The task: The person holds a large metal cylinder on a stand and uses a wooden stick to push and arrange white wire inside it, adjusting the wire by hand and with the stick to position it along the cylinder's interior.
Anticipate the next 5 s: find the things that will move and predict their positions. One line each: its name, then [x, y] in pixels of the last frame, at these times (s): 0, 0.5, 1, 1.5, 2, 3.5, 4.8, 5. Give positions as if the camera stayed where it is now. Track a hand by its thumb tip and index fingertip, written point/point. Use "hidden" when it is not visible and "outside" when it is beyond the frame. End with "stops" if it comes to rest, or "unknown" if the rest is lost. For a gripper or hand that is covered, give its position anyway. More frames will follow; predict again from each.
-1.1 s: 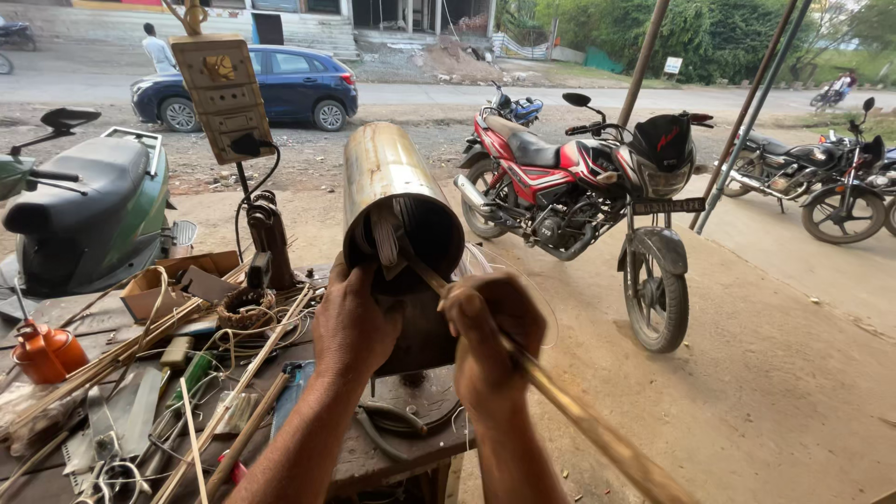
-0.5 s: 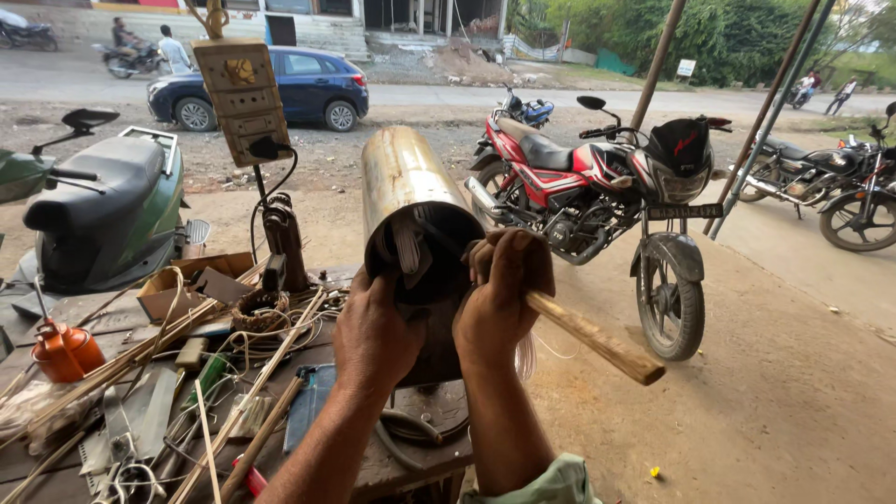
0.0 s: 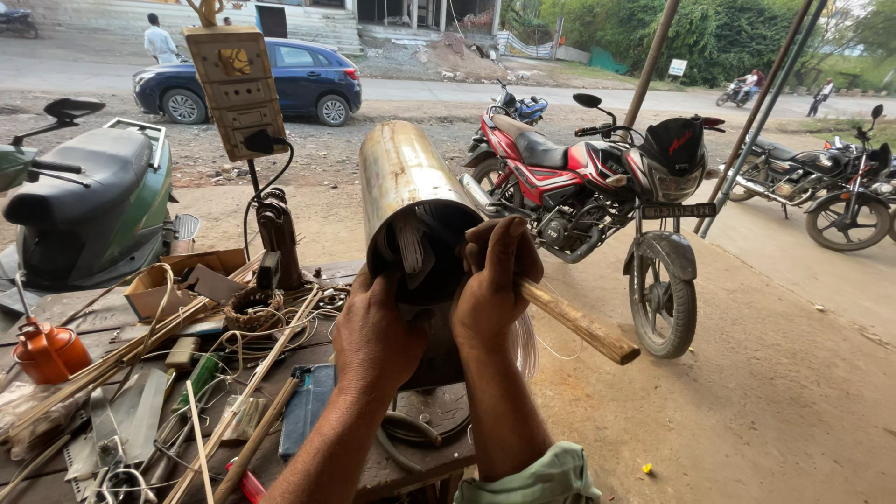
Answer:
long wooden stick: [524, 287] [575, 238] [545, 283] [506, 245] [569, 378] [523, 295] [526, 270] [517, 262]
right hand: [523, 215]/[477, 237] [561, 162]/[512, 225] [529, 215]/[483, 244] [481, 179]/[455, 237] [532, 281]/[492, 320] [529, 222]/[488, 255] [521, 206]/[477, 238] [512, 193]/[467, 235]

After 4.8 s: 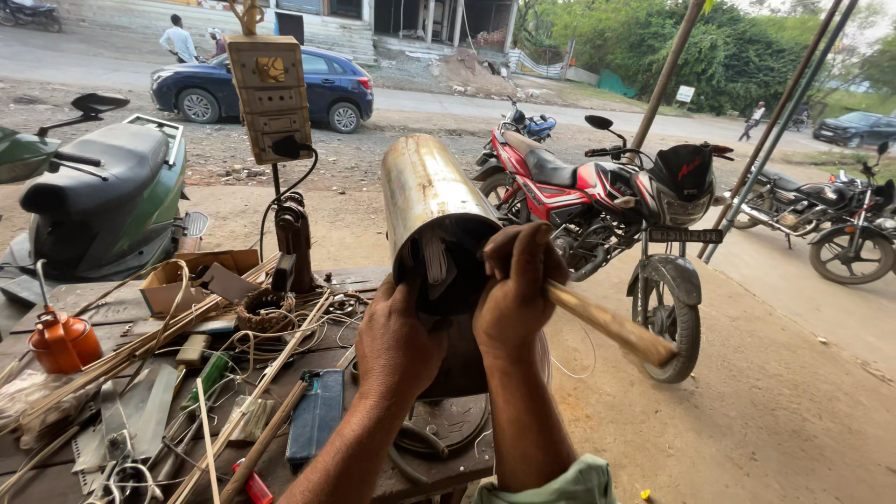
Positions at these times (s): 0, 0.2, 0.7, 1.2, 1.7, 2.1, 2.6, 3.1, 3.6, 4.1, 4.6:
long wooden stick: [549, 290] [540, 281] [558, 282] [541, 269] [544, 283] [540, 289] [513, 261] [598, 307] [637, 378] [582, 284] [590, 327]
left hand: [446, 321]/[421, 278] [446, 322]/[423, 278] [445, 324]/[421, 269] [441, 323]/[421, 275] [443, 322]/[422, 278] [448, 316]/[423, 288] [446, 325]/[421, 281] [446, 318]/[419, 278] [433, 305]/[408, 268] [434, 279]/[397, 246] [434, 293]/[402, 251]
right hand: [548, 227]/[501, 256] [539, 214]/[491, 251] [561, 211]/[510, 247] [540, 201]/[495, 249] [499, 209]/[481, 264] [527, 223]/[488, 258] [482, 195]/[470, 258] [566, 222]/[531, 289] [663, 324]/[585, 348] [573, 218]/[523, 256] [628, 265]/[560, 298]

